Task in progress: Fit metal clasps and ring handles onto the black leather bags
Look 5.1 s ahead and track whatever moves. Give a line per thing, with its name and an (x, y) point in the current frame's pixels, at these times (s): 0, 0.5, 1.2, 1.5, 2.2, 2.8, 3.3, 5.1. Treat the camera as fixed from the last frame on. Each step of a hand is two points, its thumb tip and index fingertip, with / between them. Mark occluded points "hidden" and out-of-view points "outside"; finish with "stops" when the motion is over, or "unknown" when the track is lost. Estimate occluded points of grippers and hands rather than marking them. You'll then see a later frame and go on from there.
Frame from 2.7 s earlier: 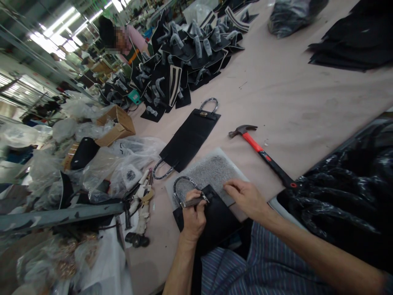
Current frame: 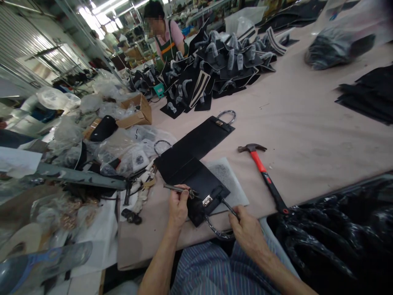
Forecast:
black leather bag panel with ring handles and clasp: (187, 178) (183, 177) (184, 178) (184, 179) (183, 180) (182, 181) (182, 179) (179, 177)
two-pronged metal punch: (179, 189) (176, 194) (183, 193) (185, 194) (178, 196) (178, 197) (184, 191) (201, 194)
left hand: (186, 189)/(185, 189) (182, 193)/(182, 192) (190, 195)/(189, 194) (191, 195)/(190, 195) (184, 199)/(183, 196) (185, 200)/(185, 197) (192, 196)/(191, 194) (204, 202)/(205, 198)
right hand: (233, 212)/(232, 214) (213, 221)/(214, 228) (205, 227)/(205, 228) (208, 213)/(205, 224) unknown

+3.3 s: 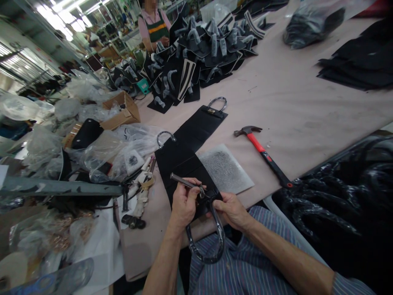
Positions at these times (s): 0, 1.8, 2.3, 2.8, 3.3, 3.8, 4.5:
black leather bag panel with ring handles and clasp: (182, 172) (179, 171) (163, 148) (181, 173) (181, 175) (179, 175) (177, 174)
two-pronged metal punch: (187, 183) (205, 183) (204, 183) (204, 183) (206, 185) stops
claw hammer with red and black handle: (265, 155) (265, 155) (265, 155) (268, 156) (271, 157) (287, 193) (328, 239)
left hand: (197, 186)/(196, 184) (210, 191)/(210, 187) (201, 134)/(198, 124) (211, 190)/(211, 184) (212, 190)/(211, 185) (211, 191)/(211, 189) (211, 192)/(212, 191)

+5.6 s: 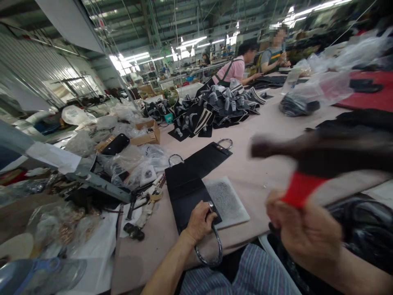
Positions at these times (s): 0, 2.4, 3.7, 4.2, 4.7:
black leather bag panel with ring handles and clasp: (187, 192) (158, 201) hidden (219, 184) (220, 184)
two-pronged metal punch: (211, 207) hidden (206, 194) (203, 196) (201, 197)
claw hammer with red and black handle: (298, 209) (269, 199) stops
right hand: (274, 202)/(273, 214) (147, 285)/(146, 245) unknown

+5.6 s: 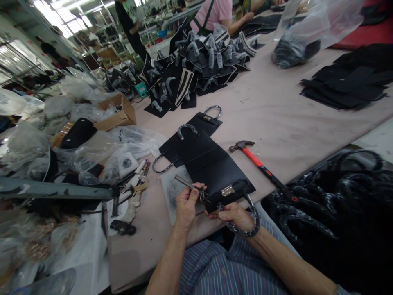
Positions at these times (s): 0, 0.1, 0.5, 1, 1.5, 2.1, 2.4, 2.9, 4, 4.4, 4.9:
black leather bag panel with ring handles and clasp: (209, 162) (209, 162) (203, 159) (202, 159) (201, 159) (202, 158) (205, 159) stops
left hand: (196, 189)/(200, 188) (197, 188)/(200, 187) (195, 184)/(197, 183) (196, 185)/(198, 184) (196, 188)/(197, 187) (192, 186)/(193, 185) (191, 186)/(192, 185) (190, 186)/(192, 186) (195, 188)/(196, 187) (197, 190)/(199, 187) (200, 194)/(202, 192)
right hand: (219, 216)/(210, 211) (219, 217)/(210, 212) (209, 206)/(202, 202) (218, 210)/(207, 210) (239, 215)/(226, 221) (233, 215)/(227, 221) (230, 219)/(228, 222) (227, 219)/(228, 222) (226, 218)/(228, 221) (230, 220)/(229, 224) (235, 221)/(233, 226)

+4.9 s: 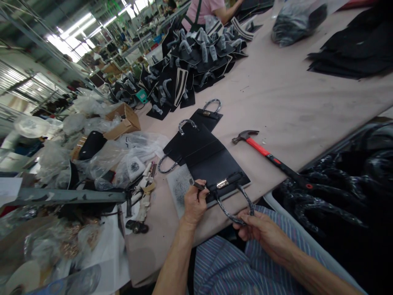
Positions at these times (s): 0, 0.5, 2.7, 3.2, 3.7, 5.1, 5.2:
black leather bag panel with ring handles and clasp: (208, 155) (208, 156) (192, 139) (192, 139) (205, 155) (205, 161) (207, 159)
two-pronged metal punch: (199, 186) (199, 185) hidden hidden (200, 189) (184, 186) (181, 190)
right hand: (240, 214)/(241, 220) (268, 195)/(268, 200) unknown

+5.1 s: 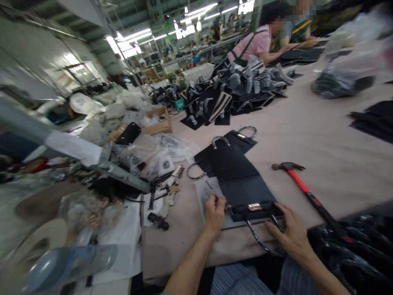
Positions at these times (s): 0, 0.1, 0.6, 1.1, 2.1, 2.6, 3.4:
two-pronged metal punch: (216, 195) (213, 199) (181, 211) (181, 219) stops
left hand: (222, 196)/(223, 202) (218, 201)/(217, 209) (186, 217)/(183, 222) (235, 217)/(234, 209) (240, 216)/(246, 213) (241, 224)/(247, 215) (248, 236)/(246, 217)
right hand: (269, 218)/(274, 203) (268, 219)/(271, 203) (271, 214)/(272, 201) (270, 211)/(267, 200) (283, 205)/(271, 203) (279, 207)/(270, 206) (275, 216)/(269, 223)

